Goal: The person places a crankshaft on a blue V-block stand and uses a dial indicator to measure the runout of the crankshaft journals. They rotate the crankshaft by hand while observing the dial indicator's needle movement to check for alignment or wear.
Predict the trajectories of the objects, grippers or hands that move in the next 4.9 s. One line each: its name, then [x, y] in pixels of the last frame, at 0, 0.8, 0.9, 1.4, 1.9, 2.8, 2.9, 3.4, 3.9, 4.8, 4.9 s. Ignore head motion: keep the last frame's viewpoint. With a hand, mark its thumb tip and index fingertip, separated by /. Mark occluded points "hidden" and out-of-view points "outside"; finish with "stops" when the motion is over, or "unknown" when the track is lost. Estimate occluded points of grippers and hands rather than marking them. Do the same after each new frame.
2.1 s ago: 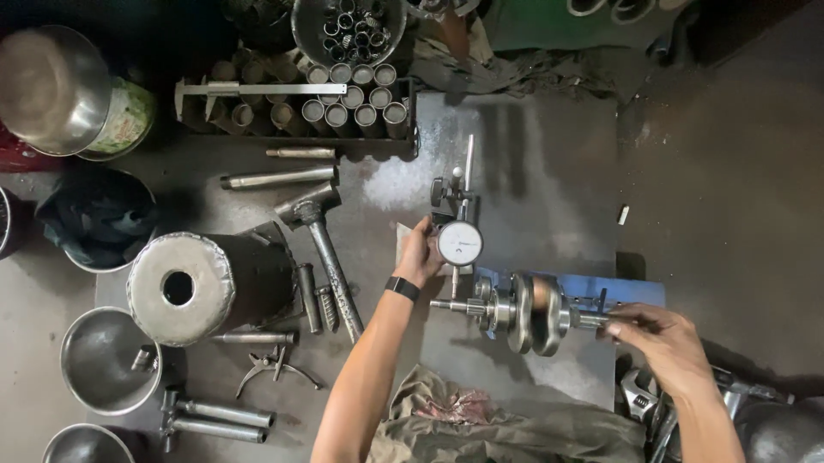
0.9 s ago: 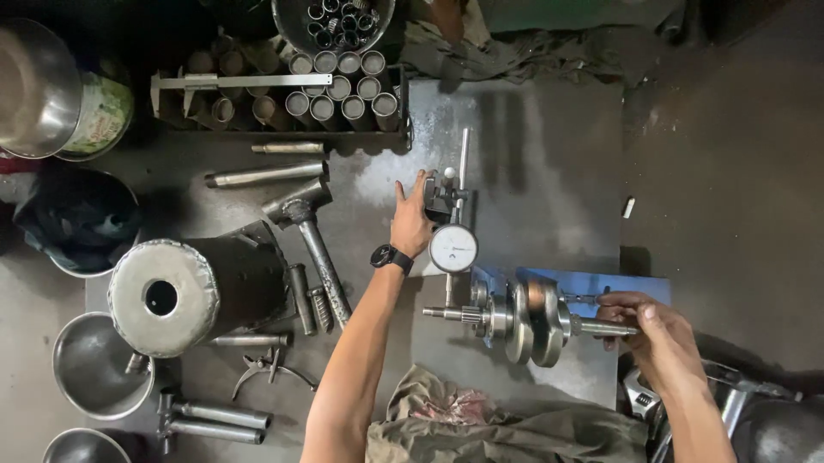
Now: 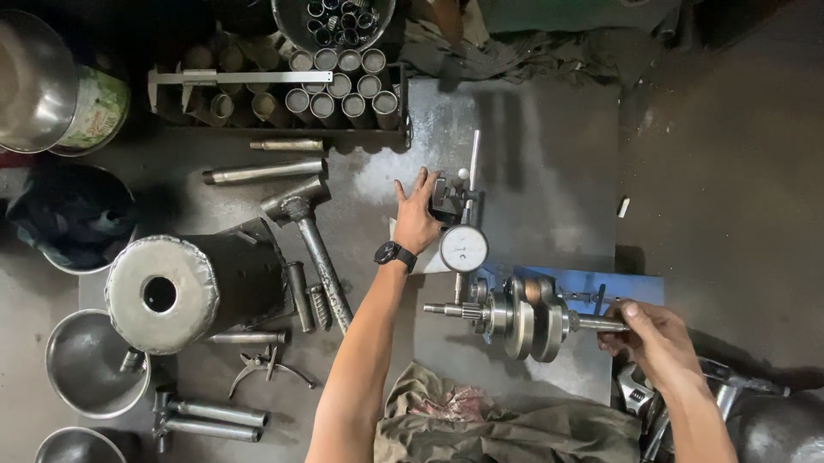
left hand: [453, 216]/[439, 171] [450, 218]/[438, 174] [450, 217]/[438, 173] [446, 271]/[429, 242] [489, 338]/[473, 295] [494, 346]/[475, 297] stops
right hand: [626, 303]/[608, 317] [605, 339]/[606, 315] [605, 340]/[603, 310] [611, 316]/[605, 327] [601, 339]/[603, 314] [604, 330]/[600, 307] [610, 319]/[600, 307] [603, 328]/[601, 315] [612, 308]/[600, 311] [606, 325]/[601, 305] [611, 313]/[599, 311]

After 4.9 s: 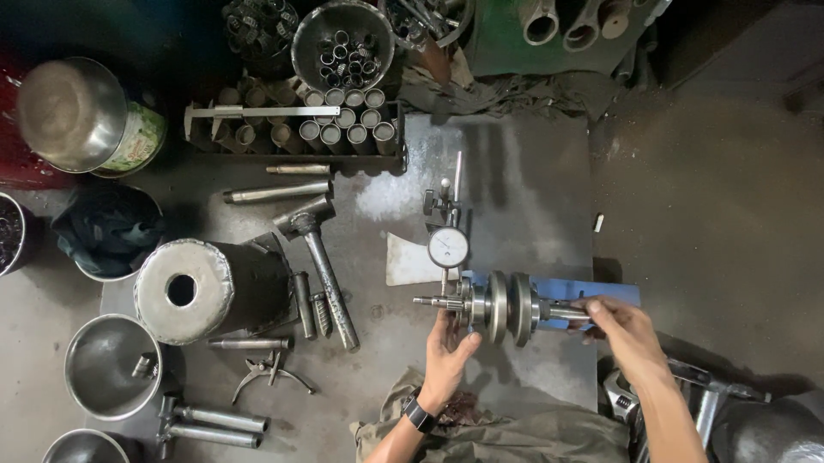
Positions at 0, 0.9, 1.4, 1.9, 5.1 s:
steel crankshaft with connecting rod: [509, 307] [508, 306] [509, 308] [508, 308] [249, 407]
metal hammer: [318, 255] [318, 255] [318, 255] [318, 255] [339, 244]
left hand: [478, 335]/[460, 295] [478, 337]/[460, 299] [477, 337]/[458, 299] [477, 337]/[461, 299] [229, 432]/[231, 412]
right hand: [586, 307]/[577, 308] [579, 327]/[581, 310] [586, 307]/[577, 313] [578, 321]/[578, 313] [314, 251]/[332, 249]

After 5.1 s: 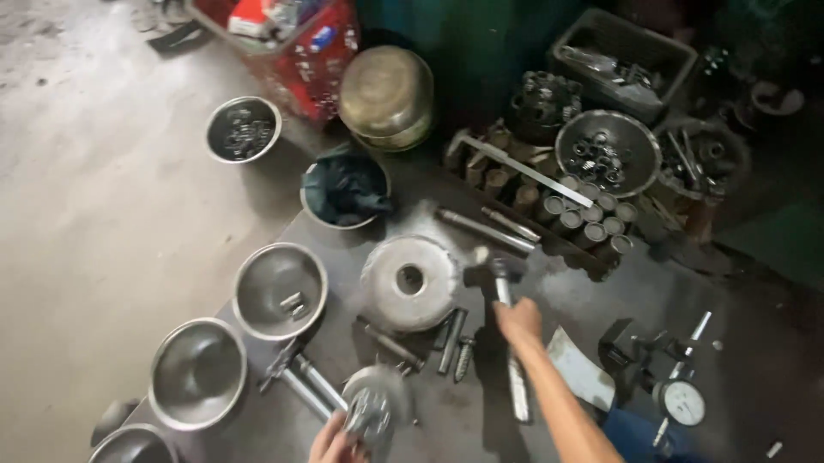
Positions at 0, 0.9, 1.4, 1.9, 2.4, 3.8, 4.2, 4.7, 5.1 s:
steel crankshaft with connecting rod: [373, 408] [373, 355] [368, 380] [423, 416] [476, 451] outside outside outside outside
metal hammer: [507, 309] [414, 323] [418, 320] [523, 325] [491, 301] stops
left hand: [351, 420]/[355, 401] [349, 366]/[358, 368] [344, 393]/[348, 396] unknown
right hand: [494, 305]/[508, 313] [399, 361]/[402, 318] [409, 352]/[416, 316] [519, 329]/[532, 295] outside/[564, 437] outside outside outside outside

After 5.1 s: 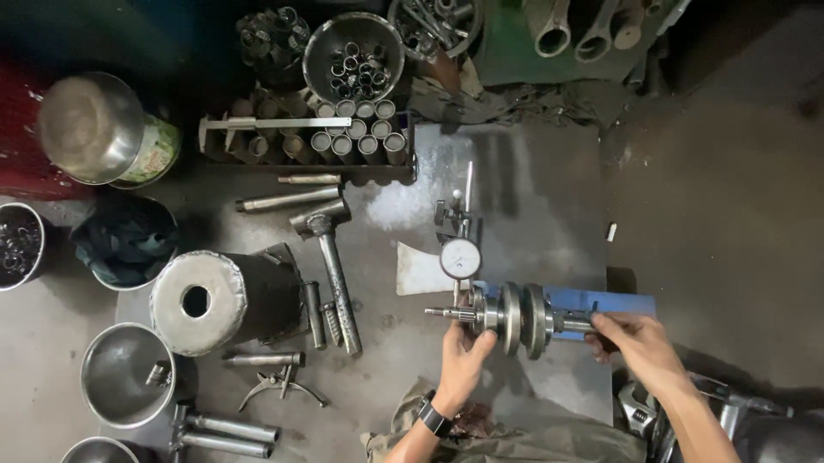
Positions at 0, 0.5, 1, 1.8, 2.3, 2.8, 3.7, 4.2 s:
right hand: [599, 317]/[590, 331] [592, 331]/[590, 328] [595, 328]/[590, 328] [589, 336]/[587, 323] [593, 329]/[589, 327] [600, 314]/[591, 321] [598, 315]/[588, 329] [587, 339]/[587, 320]

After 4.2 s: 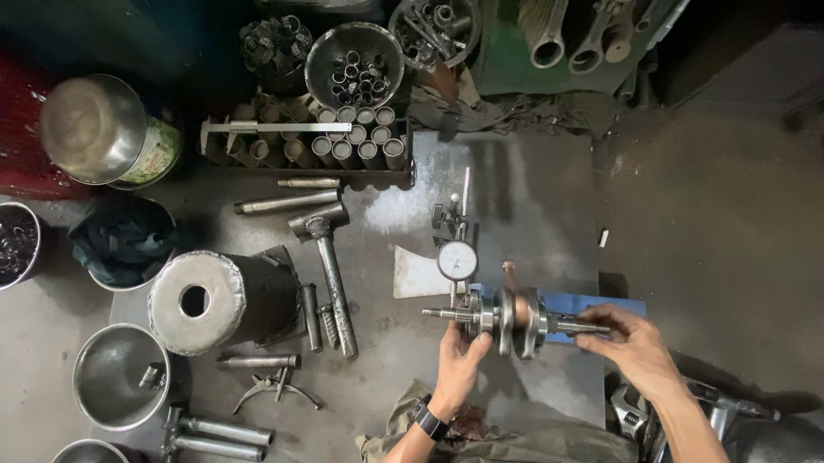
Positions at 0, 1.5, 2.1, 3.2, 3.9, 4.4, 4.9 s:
steel crankshaft with connecting rod: [519, 322] [572, 391] outside [741, 446] [527, 340] [522, 327] [517, 322]
left hand: [487, 335]/[476, 306] [543, 334]/[578, 346] [702, 376]/[703, 317] [702, 449]/[706, 390] [458, 341]/[463, 339] [461, 334]/[464, 330] [460, 326]/[464, 323]
right hand: [581, 342]/[581, 323] [612, 383]/[586, 330] outside outside/[769, 424] [577, 368]/[588, 336] [569, 339]/[575, 325] [566, 338]/[573, 320]

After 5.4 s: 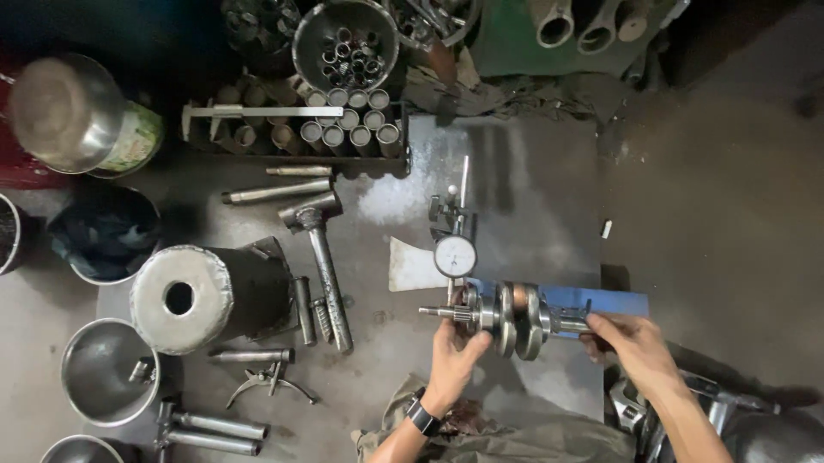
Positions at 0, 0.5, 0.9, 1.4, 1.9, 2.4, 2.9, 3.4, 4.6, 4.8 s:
steel crankshaft with connecting rod: [518, 320] [516, 318] [519, 320] [518, 321] [518, 318] [517, 317] [518, 319] [517, 316] [495, 367] [524, 408]
left hand: [486, 333]/[467, 292] [487, 336]/[465, 292] [485, 336]/[466, 295] [487, 338]/[473, 301] [488, 340]/[471, 298] [488, 339]/[468, 298] [486, 340]/[471, 301] [478, 337]/[463, 303] [441, 328]/[487, 308] [522, 318]/[550, 337]
right hand: [594, 317]/[586, 328] [589, 335]/[586, 326] [599, 315]/[585, 328] [583, 340]/[586, 322] [588, 327]/[583, 328] [590, 320]/[581, 326] [583, 340]/[585, 323] [585, 323]/[580, 330] outside/[539, 411] outside/[566, 454]

